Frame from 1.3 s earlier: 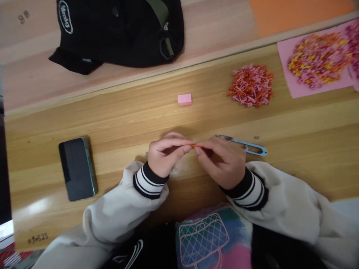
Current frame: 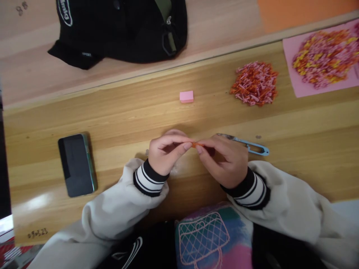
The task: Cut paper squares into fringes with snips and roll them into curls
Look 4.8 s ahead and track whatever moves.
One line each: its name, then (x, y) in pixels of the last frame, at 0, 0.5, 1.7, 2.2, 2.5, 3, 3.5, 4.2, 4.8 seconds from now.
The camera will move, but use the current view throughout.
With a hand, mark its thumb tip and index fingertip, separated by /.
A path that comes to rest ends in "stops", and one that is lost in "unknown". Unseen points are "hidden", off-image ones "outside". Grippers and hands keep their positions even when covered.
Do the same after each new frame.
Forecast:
small orange paper piece: (194, 144) (195, 144) (194, 148) (189, 153) (188, 154) (192, 146) (196, 145) (196, 146) (196, 148)
left hand: (192, 145)/(196, 142) (193, 147)/(195, 143) (196, 152)/(190, 149) (200, 162)/(185, 155) (201, 165)/(184, 156) (197, 154)/(195, 143) (186, 142)/(194, 144) (189, 146)/(192, 145) (193, 149)/(195, 145)
right hand: (198, 146)/(195, 148) (200, 145)/(195, 147) (196, 150)/(189, 147) (194, 153)/(185, 152) (193, 154)/(185, 153) (194, 148)/(191, 153) (198, 143)/(202, 153) (197, 145)/(201, 154) (197, 147)/(198, 155)

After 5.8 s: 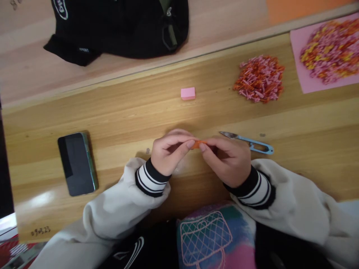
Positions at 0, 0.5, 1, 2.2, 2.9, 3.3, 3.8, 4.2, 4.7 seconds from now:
left hand: (195, 142)/(202, 142) (196, 148)/(202, 141) (196, 147)/(202, 143) (195, 147)/(198, 143) (197, 150)/(198, 145) (197, 151)/(199, 144) (198, 150)/(199, 145) (198, 150)/(198, 147) (199, 153)/(195, 150)

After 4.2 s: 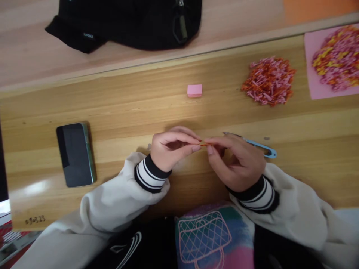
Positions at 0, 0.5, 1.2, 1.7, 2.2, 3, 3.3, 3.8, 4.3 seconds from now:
small orange paper piece: (203, 143) (199, 146) (196, 149) (193, 150) (193, 153) (195, 154) (202, 146) (201, 148) (200, 149)
left hand: (202, 149)/(203, 146) (203, 152)/(199, 148) (205, 154)/(196, 151) (207, 159)/(193, 151) (208, 161)/(191, 153) (212, 167)/(192, 148) (203, 150)/(197, 150) (200, 149)/(196, 152) (201, 150)/(194, 154)
right hand: (210, 147)/(203, 145) (206, 148)/(200, 149) (207, 150)/(199, 148) (205, 156)/(195, 153) (204, 155)/(197, 158) (202, 148)/(197, 153) (207, 139)/(204, 148) (201, 144)/(202, 151) (200, 146)/(203, 154)

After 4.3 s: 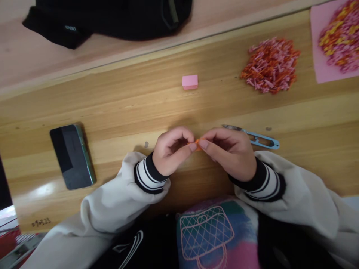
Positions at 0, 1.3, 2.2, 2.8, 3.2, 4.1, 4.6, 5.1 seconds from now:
small orange paper piece: (198, 144) (200, 143) (199, 145) (201, 137) stops
left hand: (199, 145)/(192, 149) (190, 138)/(194, 140) (197, 142)/(195, 142) (199, 140)/(204, 135) (198, 136)/(202, 136) (199, 139)/(205, 137) stops
right hand: (197, 141)/(201, 149) (203, 136)/(206, 144) (202, 139)/(204, 145) (206, 136)/(203, 141) stops

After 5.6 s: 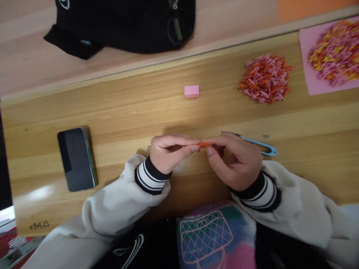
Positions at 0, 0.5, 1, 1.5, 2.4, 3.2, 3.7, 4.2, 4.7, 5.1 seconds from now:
small orange paper piece: (203, 145) (202, 147) (203, 142) (197, 146) (195, 149) (201, 143) stops
left hand: (200, 149)/(201, 144) (202, 151)/(201, 148) (199, 148)/(205, 141) (199, 148)/(199, 146) (200, 151)/(193, 150) (194, 143)/(195, 150) (192, 142)/(194, 149) (191, 142)/(196, 145) (194, 144)/(196, 146) (196, 144)/(197, 147)
right hand: (208, 147)/(201, 147) (208, 150)/(200, 150) (210, 145)/(200, 144) (206, 148)/(198, 146) (200, 151)/(195, 151) (200, 143)/(203, 150) stops

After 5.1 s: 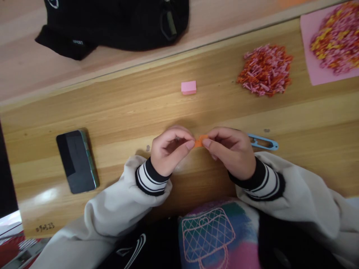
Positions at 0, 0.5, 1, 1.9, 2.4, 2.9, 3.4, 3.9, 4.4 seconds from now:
left hand: (195, 142)/(195, 144) (194, 141)/(199, 144) (192, 140)/(199, 145) (195, 140)/(199, 146) (195, 140)/(200, 142) (196, 141)/(201, 142) (198, 142)/(199, 141) (201, 147)/(200, 140) (200, 146)/(198, 143)
right hand: (200, 140)/(205, 147) (200, 141)/(205, 148) (202, 140)/(205, 147) (202, 140)/(204, 147) (202, 140)/(204, 147) (203, 140)/(203, 145) (203, 141)/(200, 140) stops

